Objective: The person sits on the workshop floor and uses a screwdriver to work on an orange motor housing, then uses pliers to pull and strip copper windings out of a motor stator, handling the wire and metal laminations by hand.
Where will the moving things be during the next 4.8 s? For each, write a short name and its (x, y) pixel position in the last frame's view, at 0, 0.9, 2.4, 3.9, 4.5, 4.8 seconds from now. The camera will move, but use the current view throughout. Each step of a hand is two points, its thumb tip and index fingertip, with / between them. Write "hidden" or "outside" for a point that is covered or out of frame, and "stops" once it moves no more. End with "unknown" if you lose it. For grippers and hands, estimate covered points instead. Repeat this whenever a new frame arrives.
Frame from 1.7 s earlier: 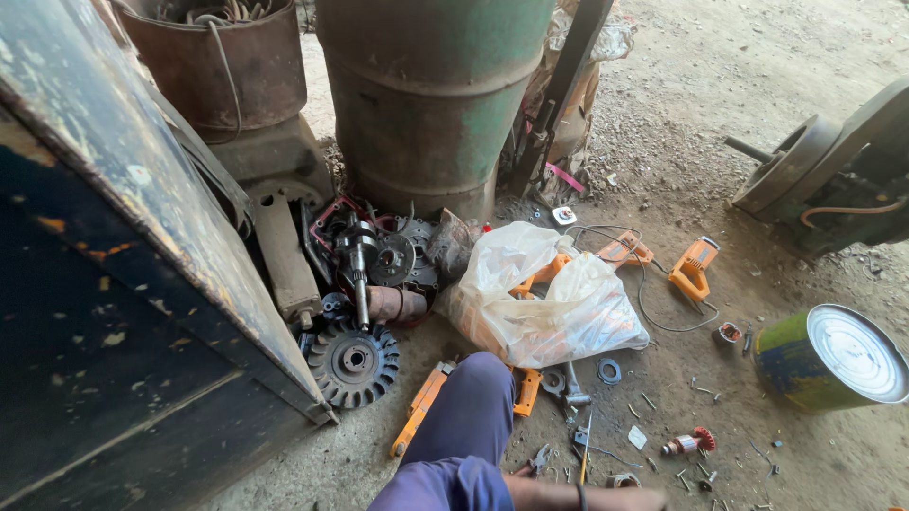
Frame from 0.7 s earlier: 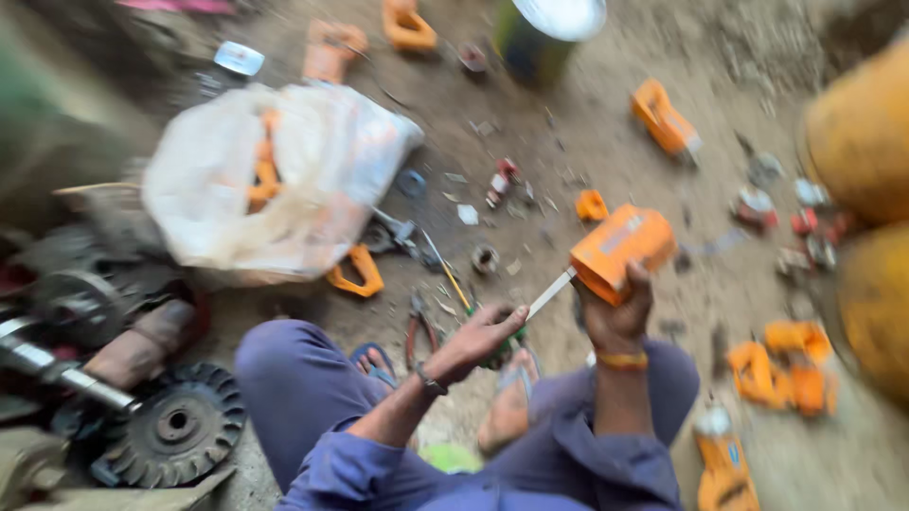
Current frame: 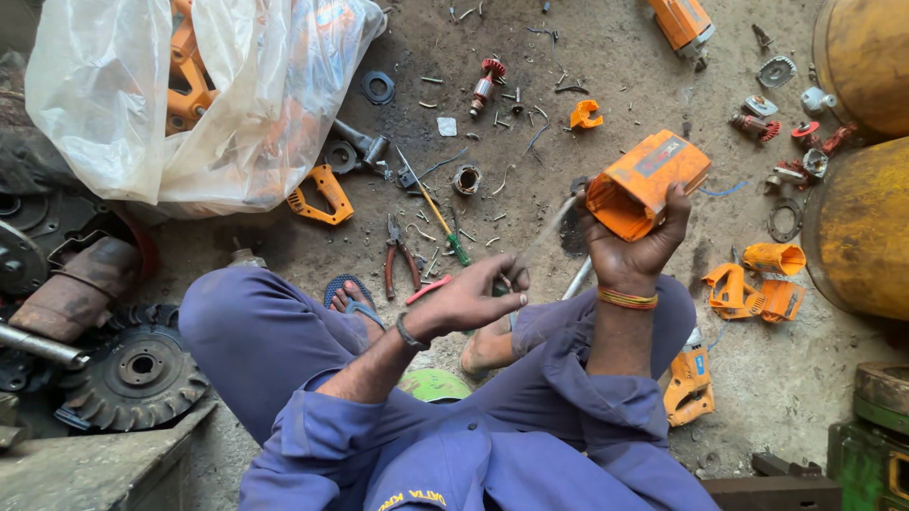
orange motor housing: (646, 185) (560, 198) hidden (412, 61) stops
green-handled screwdriver with silver shaft: (537, 247) (537, 256) (190, 254) (337, 202) (400, 197) (416, 170)
motor stator with copper windings and blue lead: hidden hidden hidden (546, 193) (843, 257) (577, 237)
left hand: (532, 298)/(531, 282) (521, 233)/(510, 225) (209, 223)/(205, 216) (384, 189)/(382, 180) (426, 205)/(391, 196) (525, 194)/(530, 181)
right hand: (677, 190)/(638, 157) (583, 196)/(562, 178) unknown

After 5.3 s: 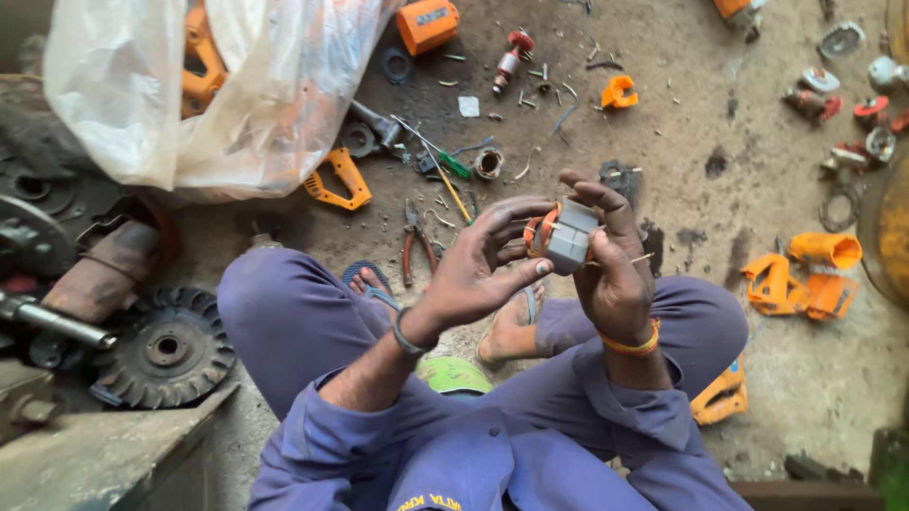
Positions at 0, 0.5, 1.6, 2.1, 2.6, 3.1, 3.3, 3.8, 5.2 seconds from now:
motor stator with copper windings and blue lead: (565, 236) (554, 236) (555, 239) (555, 238) (520, 259) (522, 258) (529, 243) (554, 259) (564, 270)
left hand: (544, 270)/(546, 205) (544, 272)/(545, 223) (535, 273)/(533, 223) (530, 250)/(524, 213) (517, 230)/(506, 243) (486, 218)/(499, 265) (499, 231)/(517, 227) (543, 290)/(545, 233) (546, 306)/(547, 239)
right hand: (600, 242)/(585, 190) (556, 285)/(564, 200) (568, 272)/(572, 203) (564, 252)/(568, 204) (548, 257)/(544, 287) (560, 238)/(557, 281) (563, 227)/(551, 250) (605, 222)/(534, 226) (607, 228)/(544, 222)

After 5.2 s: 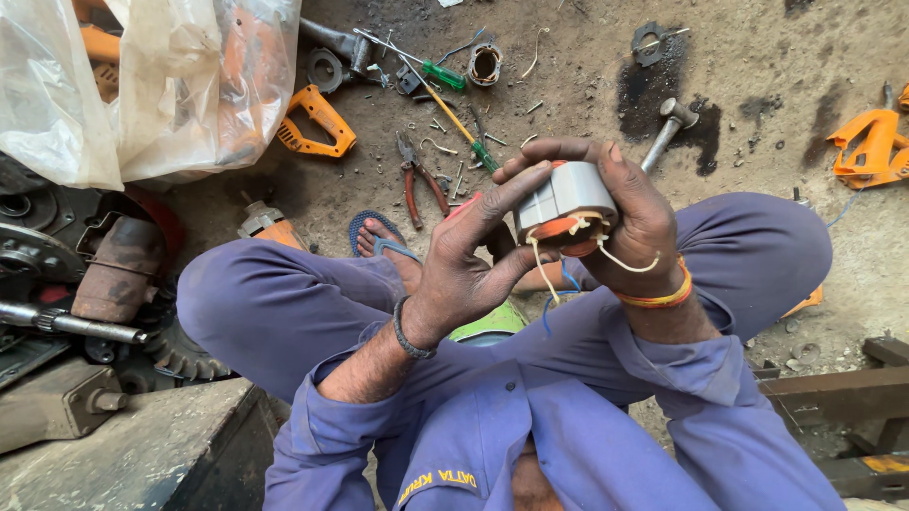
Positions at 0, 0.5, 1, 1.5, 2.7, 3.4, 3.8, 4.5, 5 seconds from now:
motor stator with copper windings and blue lead: (564, 207) (536, 184) (565, 209) (558, 200) (549, 205) (546, 198) (553, 207) (758, 138) (851, 99)
bright red-handled pliers: (462, 210) (462, 210) (462, 210) (462, 210) (462, 210) (462, 210) (462, 210) (462, 210) (494, 202)
left hand: (548, 253)/(537, 169) (504, 198)/(514, 143) (549, 253)/(544, 185) (547, 240)/(537, 169) (549, 259)/(558, 241) (543, 239)/(551, 223) (528, 241)/(545, 248) (403, 116)/(412, 111) (486, 203)/(476, 187)
right hand: (618, 141)/(533, 144) (600, 144)/(525, 128) (626, 131)/(525, 134) (622, 131)/(529, 136) (582, 156)/(541, 161) (547, 171)/(505, 169) (525, 200)/(512, 213) (810, 119)/(728, 100) outside/(874, 83)

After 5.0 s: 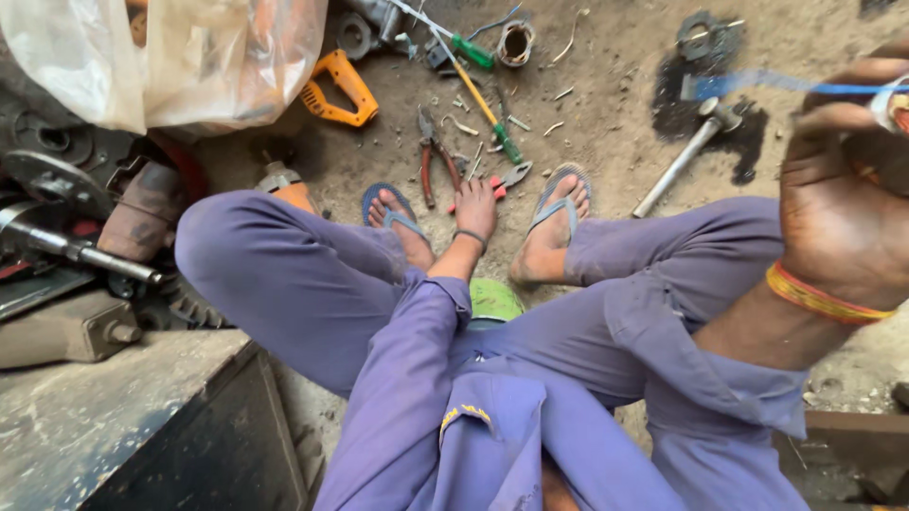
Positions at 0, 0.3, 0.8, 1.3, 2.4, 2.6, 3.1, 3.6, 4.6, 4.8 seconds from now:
motor stator with copper windings and blue lead: (895, 111) (896, 98) (879, 76) (868, 113) (841, 111) (809, 105) (767, 125) (776, 142) (786, 112) (768, 104)
bright red-handled pliers: (497, 186) (516, 191) (647, 159) (643, 196) (631, 213) (631, 223) (626, 192) (641, 249) (642, 236) (632, 227)
left hand: (497, 188)/(489, 170) (512, 199)/(500, 175) (523, 213)/(588, 175) (569, 273)/(613, 230) (594, 284)/(572, 233) (599, 269)/(594, 218) (561, 204)/(557, 161) (585, 305)/(618, 269) (580, 304)/(606, 256) (578, 285)/(593, 245)
right hand: outside outside outside (836, 115)/outside (817, 132)/(897, 67) outside/(881, 35) (892, 65)/(749, 71) (874, 101)/(763, 93) (843, 68)/(846, 44) (823, 54)/(830, 36)

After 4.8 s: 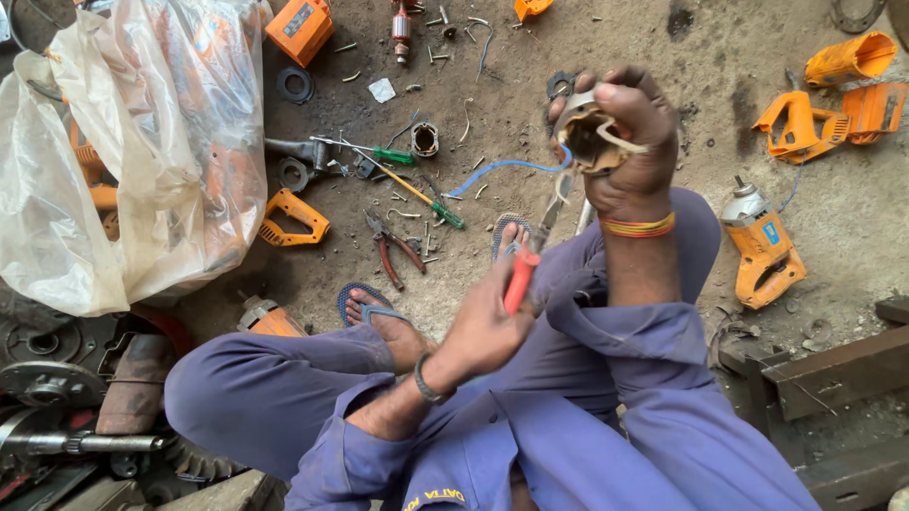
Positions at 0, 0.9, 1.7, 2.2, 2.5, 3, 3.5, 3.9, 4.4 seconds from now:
motor stator with copper windings and blue lead: (594, 133) (568, 135) (575, 129) (548, 139) (561, 133) (552, 130) (549, 132) (512, 144) (504, 154)
bright red-handled pliers: (535, 250) (491, 214) (502, 223) (474, 227) (452, 227) (456, 230) (464, 201) (429, 187) (433, 191)
left hand: (529, 312)/(529, 275) (481, 262)/(470, 233) (507, 259)/(507, 253) (495, 247)/(463, 231) (463, 239)/(466, 227) (456, 245)/(476, 241) (478, 235)/(472, 223) (420, 229)/(421, 198) (408, 226)/(414, 201)
right hand: (609, 93)/(608, 81) (571, 91)/(572, 86) (599, 83)/(589, 80) (569, 92)/(557, 95) (583, 81)/(561, 91) (574, 81)/(557, 87) (577, 81)/(544, 90) (545, 94)/(505, 107) (537, 104)/(490, 123)

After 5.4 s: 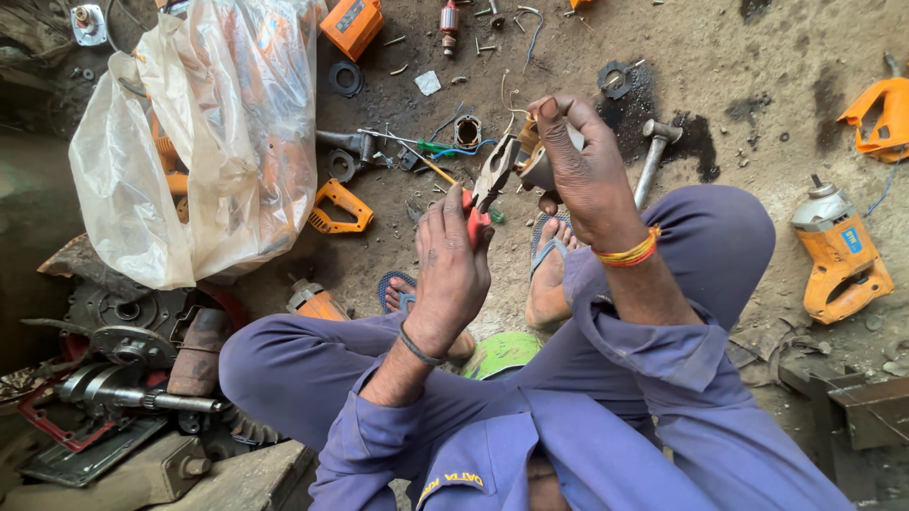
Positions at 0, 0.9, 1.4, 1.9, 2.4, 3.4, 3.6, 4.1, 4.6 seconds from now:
motor stator with copper windings and blue lead: (550, 152) (553, 146) (535, 150) (552, 134) (559, 131) (535, 147) (535, 145) (545, 134) (551, 133)
bright red-handled pliers: (480, 199) (483, 214) (476, 231) (489, 227) (491, 215) (485, 199) (485, 201) (457, 209) (469, 193)
left hand: (486, 232)/(457, 184) (489, 249)/(480, 230) (464, 269)/(450, 213) (486, 266)/(472, 243) (507, 247)/(478, 196) (485, 232)/(447, 179) (490, 227)/(458, 183) (471, 244)/(461, 217) (463, 274)/(485, 206)
right hand: (551, 110)/(534, 116) (536, 121)/(531, 107) (490, 177)/(515, 119) (525, 120)/(533, 94) (556, 93)/(539, 91) (535, 113)/(516, 110) (531, 114)/(515, 105) (539, 107)/(539, 92) (555, 93)/(543, 101)

